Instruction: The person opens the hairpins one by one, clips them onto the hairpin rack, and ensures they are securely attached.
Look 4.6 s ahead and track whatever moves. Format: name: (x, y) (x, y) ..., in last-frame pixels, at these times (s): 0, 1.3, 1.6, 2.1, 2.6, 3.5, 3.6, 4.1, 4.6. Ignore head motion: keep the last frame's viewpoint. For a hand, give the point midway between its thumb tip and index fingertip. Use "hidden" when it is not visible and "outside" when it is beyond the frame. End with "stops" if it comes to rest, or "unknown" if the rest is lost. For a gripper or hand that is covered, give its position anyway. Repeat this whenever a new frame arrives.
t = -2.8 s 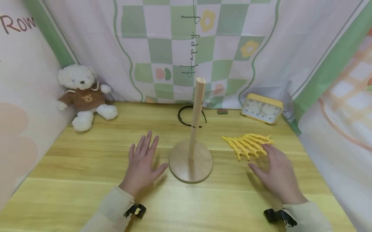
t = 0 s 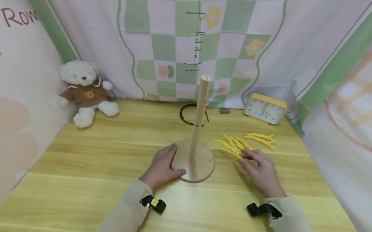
yellow branch-shaped hairpin: (228, 148) (208, 159) (208, 158) (205, 158) (201, 157) (196, 158) stops
right hand: (248, 156) (227, 164) (227, 163) (224, 162) (219, 162) (215, 161) (215, 161) (225, 158) (241, 154)

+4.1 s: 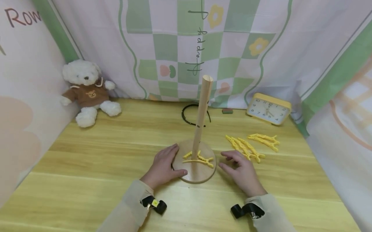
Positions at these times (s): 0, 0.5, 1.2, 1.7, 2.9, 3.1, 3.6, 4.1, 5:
yellow branch-shaped hairpin: (250, 146) (250, 146) (250, 147) (263, 152) (244, 148) (240, 148) (227, 150) (216, 153) (212, 155)
right hand: (228, 159) (243, 155) (264, 155) (277, 154) (265, 153) (260, 154) (246, 157) (236, 160) (231, 159)

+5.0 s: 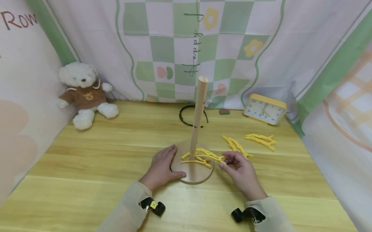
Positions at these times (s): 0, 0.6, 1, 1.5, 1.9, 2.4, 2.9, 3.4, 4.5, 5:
yellow branch-shaped hairpin: (209, 155) (201, 155) (201, 155) (201, 154) (200, 154) (195, 154) stops
right hand: (229, 159) (220, 160) (220, 159) (220, 159) (219, 159) (213, 159) (213, 159) (213, 158) (232, 154) (253, 152)

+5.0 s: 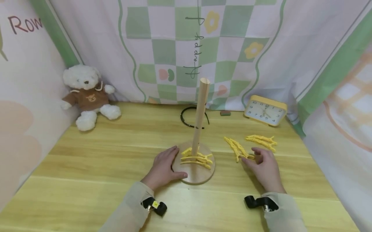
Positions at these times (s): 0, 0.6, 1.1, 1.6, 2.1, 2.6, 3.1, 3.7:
yellow branch-shaped hairpin: (240, 148) (245, 146) (232, 146) (221, 148) (214, 150) (211, 149) (205, 147) (201, 147)
right hand: (254, 153) (260, 152) (250, 155) (240, 158) (233, 159) (229, 158) (224, 155) (220, 154)

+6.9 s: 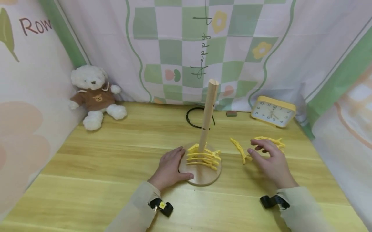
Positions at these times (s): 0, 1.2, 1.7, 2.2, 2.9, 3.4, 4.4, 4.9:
yellow branch-shaped hairpin: (267, 143) (268, 144) (269, 142) (256, 137) (230, 142) (222, 145) (210, 145) (205, 144)
right hand: (257, 146) (286, 149) (287, 148) (275, 147) (250, 155) (242, 157) (232, 153) (227, 151)

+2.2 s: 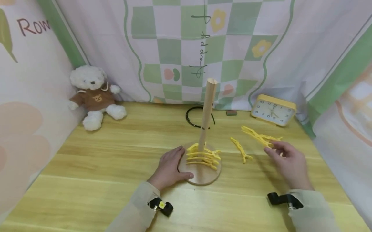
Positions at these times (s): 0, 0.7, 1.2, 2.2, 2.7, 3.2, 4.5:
yellow branch-shaped hairpin: (256, 136) (229, 141) (221, 145) (210, 144) (204, 143) stops
right hand: (275, 146) (250, 154) (242, 156) (232, 152) (227, 151) (224, 149) (238, 141)

